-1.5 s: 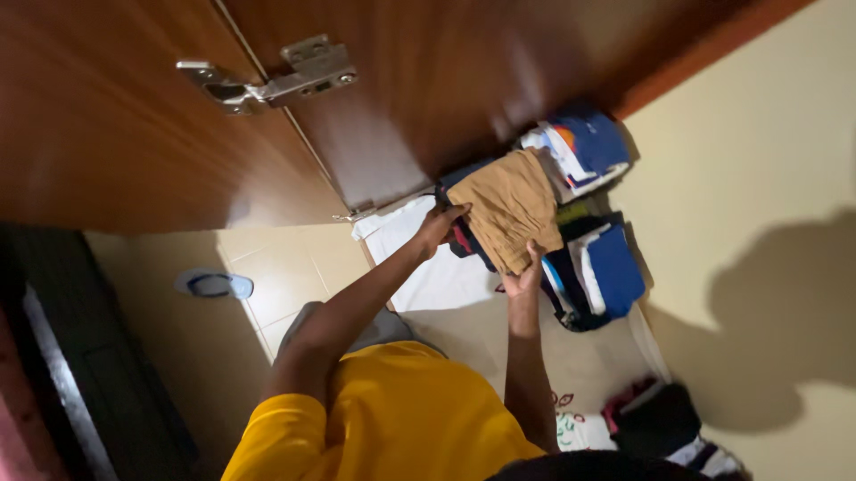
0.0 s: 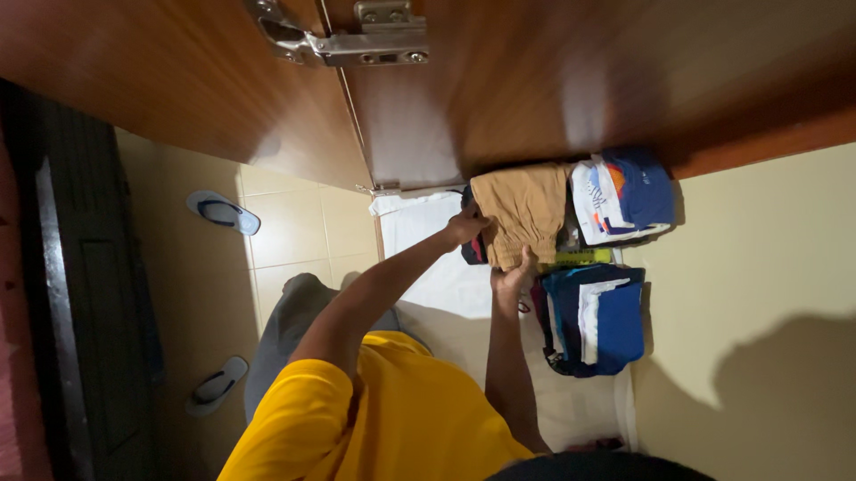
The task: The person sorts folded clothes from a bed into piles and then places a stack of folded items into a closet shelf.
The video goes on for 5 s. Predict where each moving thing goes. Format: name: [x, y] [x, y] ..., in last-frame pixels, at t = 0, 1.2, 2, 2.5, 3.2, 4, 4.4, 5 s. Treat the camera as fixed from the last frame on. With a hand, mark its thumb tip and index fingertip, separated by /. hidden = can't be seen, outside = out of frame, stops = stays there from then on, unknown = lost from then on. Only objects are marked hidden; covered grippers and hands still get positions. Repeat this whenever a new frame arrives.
left hand: [493, 217]/[489, 208] [507, 210]/[491, 182] [508, 216]/[493, 186] [517, 224]/[510, 191] [514, 211]/[496, 181] [480, 218]/[458, 189] [492, 225]/[480, 200] [520, 210]/[524, 223]
right hand: [530, 244]/[527, 227] [534, 219]/[577, 213] [507, 177]/[541, 170] [517, 186]/[551, 176] [551, 235]/[529, 215] [552, 248]/[540, 242] [552, 246]/[548, 246] [500, 242]/[538, 224]

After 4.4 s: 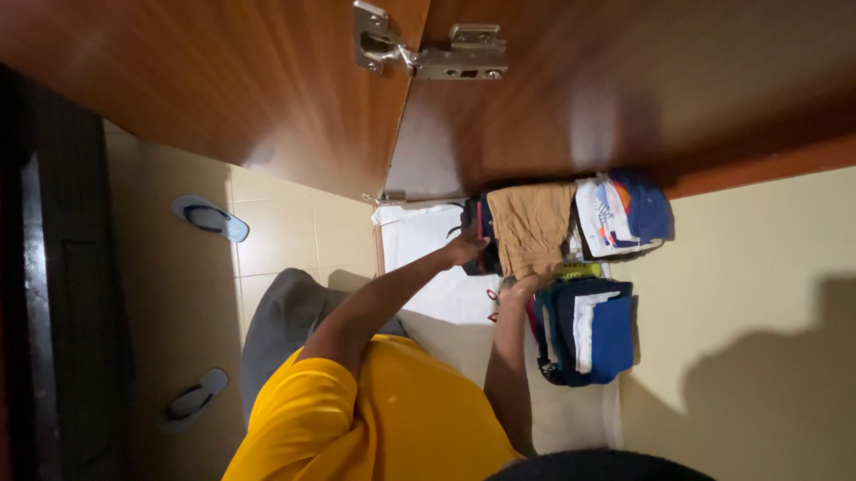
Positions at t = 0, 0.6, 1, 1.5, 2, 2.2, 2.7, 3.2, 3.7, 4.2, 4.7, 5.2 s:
left hand: [496, 236]/[483, 213] [522, 224]/[525, 236] [515, 213]/[510, 220] [454, 222]/[455, 217] [424, 221]/[423, 215] [422, 223]/[423, 218] [393, 220]/[397, 212] [353, 218]/[356, 207] [276, 224]/[280, 212] [140, 260]/[151, 247] [43, 289]/[61, 273] outside
right hand: [552, 258]/[546, 259] [504, 253]/[540, 237] [506, 234]/[528, 220] [497, 238]/[527, 223] [492, 246]/[539, 235] [488, 251]/[531, 239] [457, 249]/[496, 229] [419, 245]/[449, 218] [346, 236]/[369, 201] [209, 262]/[204, 218] [98, 297]/[74, 256] outside

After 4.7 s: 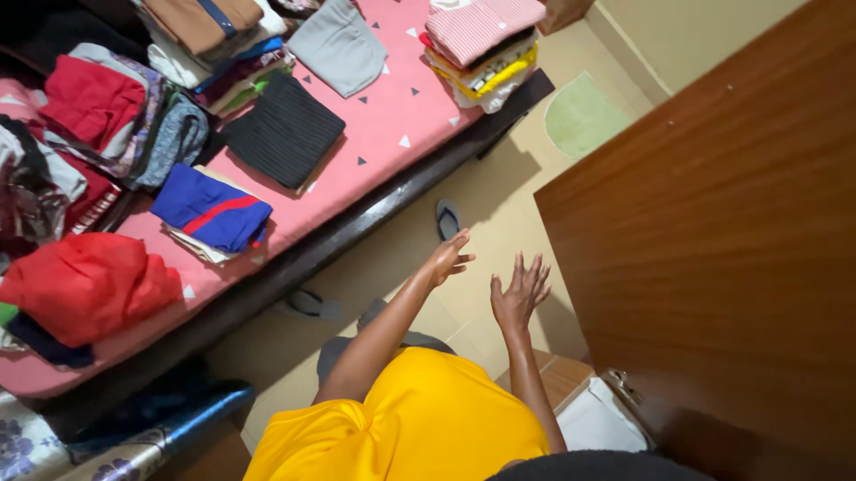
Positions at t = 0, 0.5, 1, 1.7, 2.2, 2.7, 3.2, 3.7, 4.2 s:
left hand: [466, 236]/[465, 230] [406, 207]/[409, 202] [347, 191]/[353, 190] [311, 158]/[312, 164] [310, 46]/[324, 53] outside outside outside [299, 138]/[287, 133]
right hand: [494, 278]/[520, 254] [435, 232]/[454, 203] [378, 201]/[385, 167] [339, 142]/[328, 110] [333, 139]/[327, 129] [325, 117]/[328, 96] [319, 116]/[321, 96] [324, 119]/[326, 102] [330, 115]/[334, 121]

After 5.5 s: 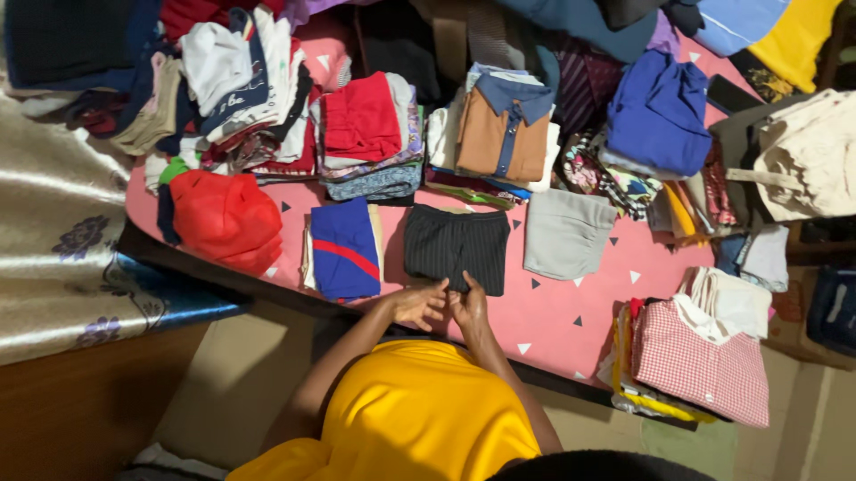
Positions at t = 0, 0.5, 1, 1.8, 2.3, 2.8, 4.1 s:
folded black pinstriped shorts: [456, 249] [447, 238] [420, 247] [398, 247] [386, 248] [450, 258] [446, 240]
folded khaki shorts: hidden [505, 256] [505, 256] [472, 249] [463, 257] [572, 278] [489, 290]
left hand: [443, 279]/[444, 299] [434, 244]/[436, 245] [398, 247]/[400, 226] [378, 249]/[380, 229] [367, 251]/[369, 234] [427, 257]/[432, 245] [442, 281]/[451, 272]
right hand: [464, 268]/[457, 270] [466, 267]/[442, 266] [474, 268]/[442, 257] [484, 243]/[483, 253] [462, 265]/[459, 257] [569, 294]/[568, 281] [469, 305]/[476, 281]

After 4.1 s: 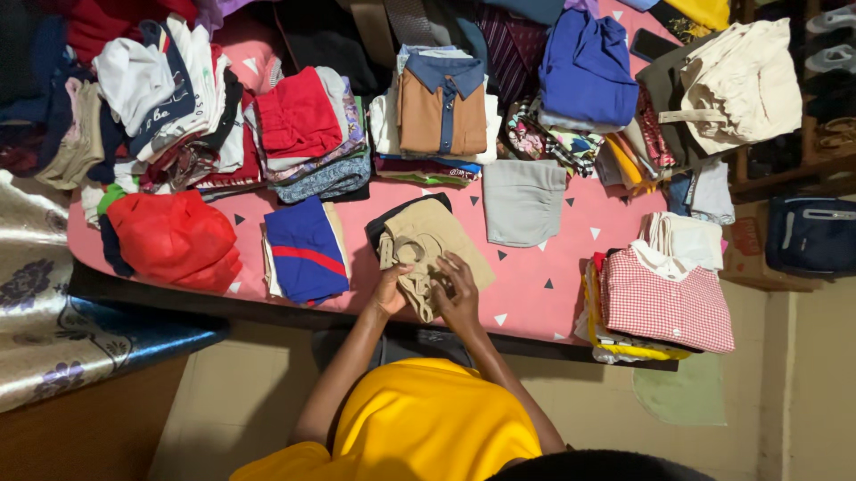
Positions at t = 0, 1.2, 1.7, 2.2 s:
folded black pinstriped shorts: [404, 224] [405, 233] [406, 228] [419, 239]
folded khaki shorts: [433, 254] [436, 256] [476, 254] [513, 282]
left hand: [408, 267]/[417, 257] [413, 260]/[427, 257] [426, 268]/[430, 266] [445, 297]/[451, 284]
right hand: [434, 283]/[438, 258] [435, 287]/[432, 266] [430, 300]/[429, 286] outside

